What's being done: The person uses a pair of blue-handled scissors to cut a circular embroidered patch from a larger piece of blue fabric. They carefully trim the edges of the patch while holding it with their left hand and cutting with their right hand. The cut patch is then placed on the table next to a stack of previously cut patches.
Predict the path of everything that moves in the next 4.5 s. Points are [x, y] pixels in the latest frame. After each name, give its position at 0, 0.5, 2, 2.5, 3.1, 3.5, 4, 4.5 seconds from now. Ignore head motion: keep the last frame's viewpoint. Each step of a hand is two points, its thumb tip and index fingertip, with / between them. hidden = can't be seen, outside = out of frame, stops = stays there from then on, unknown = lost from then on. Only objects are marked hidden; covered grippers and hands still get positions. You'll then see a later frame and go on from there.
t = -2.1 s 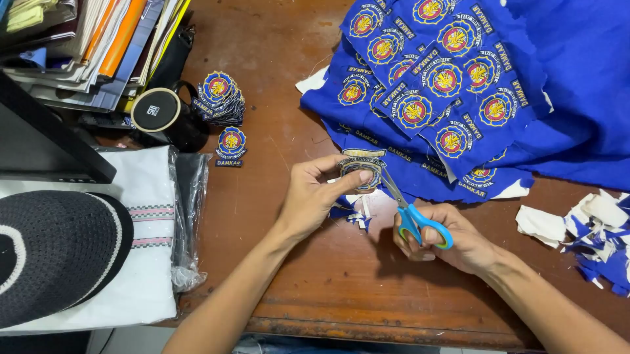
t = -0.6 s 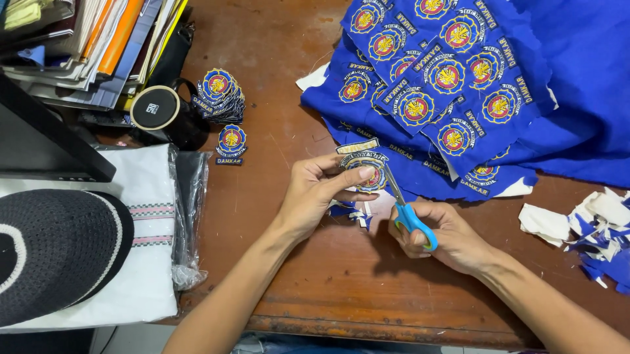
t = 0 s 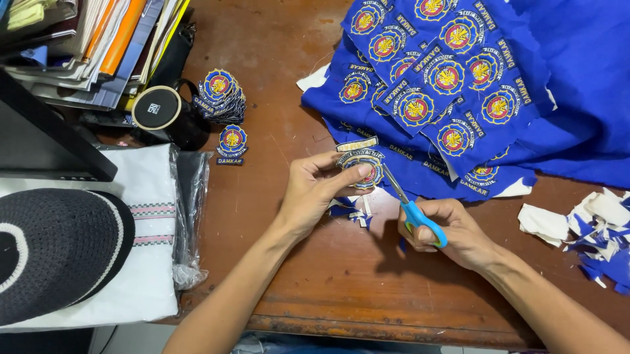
blue-handled scissors: [411, 207] [411, 207] [430, 185] [429, 186] [429, 183] [403, 207] stops
round embroidered patch: [361, 167] [361, 169] [402, 181] [403, 183] [390, 186] [362, 169] stops
left hand: [374, 167]/[371, 157] [375, 169]/[372, 158] [411, 199]/[418, 196] [407, 193]/[409, 193] [402, 188]/[402, 183] [372, 169]/[372, 163] stops
right hand: [412, 232]/[418, 244] [418, 227]/[419, 245] [419, 207]/[439, 211] [418, 207]/[437, 211] [410, 202]/[432, 210] [400, 232]/[419, 245] stops

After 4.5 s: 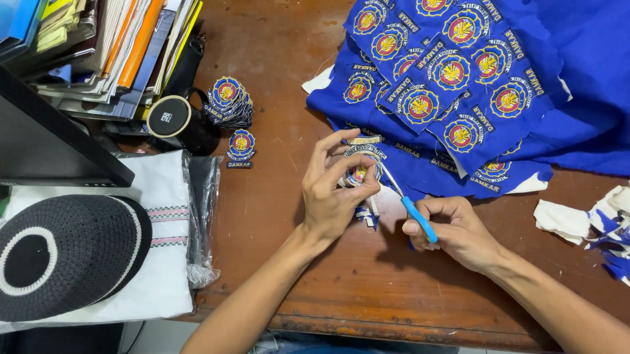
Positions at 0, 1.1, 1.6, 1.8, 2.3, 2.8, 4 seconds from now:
blue-handled scissors: [407, 203] [414, 199] [429, 178] [441, 171] [441, 172] [454, 167] [420, 209]
round embroidered patch: [362, 167] [372, 164] [402, 185] [410, 177] [410, 179] [399, 174] [369, 173]
left hand: [373, 167]/[369, 161] [376, 162]/[375, 155] [402, 185]/[403, 177] [386, 181]/[388, 174] [366, 182]/[377, 171] [383, 187]/[381, 167] [367, 179]/[370, 157]
right hand: [404, 226]/[425, 240] [426, 201]/[432, 240] [417, 201]/[440, 214] [426, 189]/[450, 204] [425, 191]/[450, 205] [431, 187]/[447, 205] [422, 248]/[430, 246]

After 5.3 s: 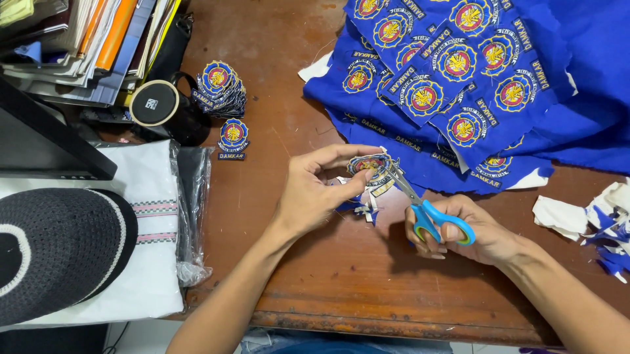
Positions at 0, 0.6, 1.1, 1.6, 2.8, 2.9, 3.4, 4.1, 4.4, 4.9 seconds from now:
blue-handled scissors: [421, 206] [417, 203] [417, 204] [445, 168] [451, 165] [440, 176] [420, 185] stops
round embroidered patch: [373, 170] [372, 166] [374, 165] [413, 190] [405, 185] [400, 179] [369, 165] stops
left hand: [376, 173]/[378, 144] [377, 171]/[373, 145] [378, 169]/[374, 145] [404, 194]/[403, 179] [409, 186]/[400, 173] [399, 178]/[385, 162] [375, 164]/[347, 143] [374, 164]/[347, 146] [374, 167]/[348, 150] [376, 168]/[354, 154]
right hand: [444, 231]/[427, 250] [438, 230]/[421, 247] [428, 233]/[412, 239] [423, 193]/[450, 197] [427, 188]/[451, 197] [424, 195]/[449, 197] [425, 200]/[452, 196] [423, 201]/[453, 196] [422, 202]/[452, 198] [428, 197]/[457, 200]

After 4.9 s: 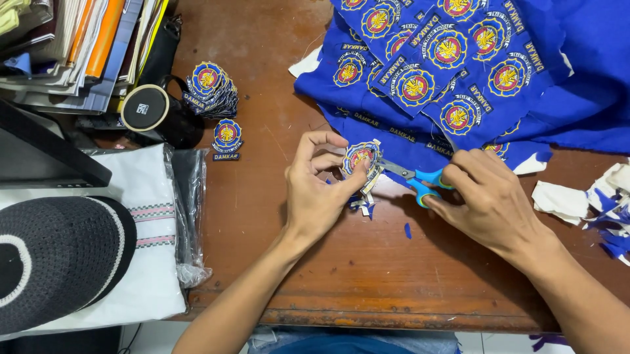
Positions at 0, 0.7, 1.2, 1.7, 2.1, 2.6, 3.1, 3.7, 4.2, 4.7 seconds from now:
blue-handled scissors: [415, 179] [413, 183] [414, 199] [416, 197] [416, 198] [415, 197] [410, 197] [405, 196] [407, 198] [438, 160]
round embroidered patch: [361, 163] [361, 158] [369, 159] [366, 161] [365, 161] [364, 161] [364, 160] [367, 161] [368, 161] [391, 177]
left hand: [367, 162]/[344, 149] [366, 157]/[341, 139] [371, 160]/[369, 145] [377, 167]/[370, 143] [377, 170]/[370, 147] [375, 167]/[368, 144] [376, 167]/[367, 141] [377, 163]/[366, 136] [380, 165]/[368, 139] [400, 183]/[395, 161]
right hand: [423, 188]/[452, 189] [419, 199]/[447, 192] [430, 225]/[426, 243] [436, 220]/[429, 243] [435, 221]/[431, 243] [431, 217]/[426, 240] [420, 220]/[419, 236] [415, 219]/[404, 229] [406, 230]/[407, 230] [420, 180]/[442, 192]

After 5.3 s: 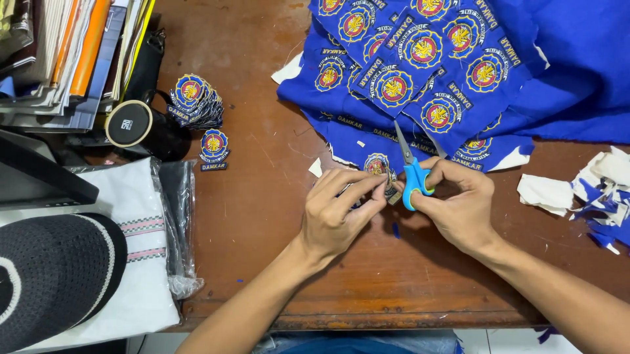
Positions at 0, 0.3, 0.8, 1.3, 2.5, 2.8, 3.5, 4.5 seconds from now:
blue-handled scissors: [412, 169] [417, 164] [417, 165] [433, 148] [410, 173] [419, 162] [419, 162] [430, 157]
round embroidered patch: [381, 174] [379, 174] [380, 173] [389, 162] [349, 162] [355, 161] [352, 159] [373, 174]
left hand: [383, 184]/[387, 182] [376, 182]/[376, 174] [381, 188]/[379, 175] [348, 178]/[334, 148] [360, 181]/[352, 151] [356, 181]/[351, 150] [353, 179]/[347, 148] [369, 193]/[372, 158]
right hand: [414, 191]/[430, 194] [414, 187]/[429, 190] [414, 188]/[432, 190] [419, 169]/[443, 179] [400, 202]/[416, 208] [410, 188]/[421, 194] [410, 191]/[421, 195] [410, 184]/[439, 190]

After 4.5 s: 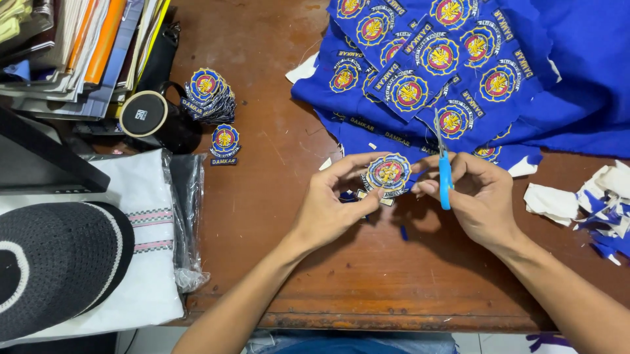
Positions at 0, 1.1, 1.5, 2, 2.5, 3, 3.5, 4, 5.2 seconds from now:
blue-handled scissors: [444, 161] [444, 160] [441, 164] [438, 165] [438, 163] [410, 200] [407, 197] stops
round embroidered patch: [388, 175] [405, 171] [403, 169] [402, 171] [399, 173] [372, 150] [375, 153] stops
left hand: [385, 194]/[388, 159] [397, 194]/[395, 175] [392, 183]/[397, 175] [390, 182]/[393, 178] [392, 189]/[386, 181] [365, 166]/[360, 160] [365, 166]/[361, 163] stops
right hand: [423, 188]/[451, 194] [424, 184]/[452, 191] [422, 185]/[447, 193] [422, 184]/[445, 192] [421, 184]/[444, 193] [413, 227]/[433, 240] [414, 219]/[428, 238] [413, 217]/[430, 236] [410, 222]/[428, 237]

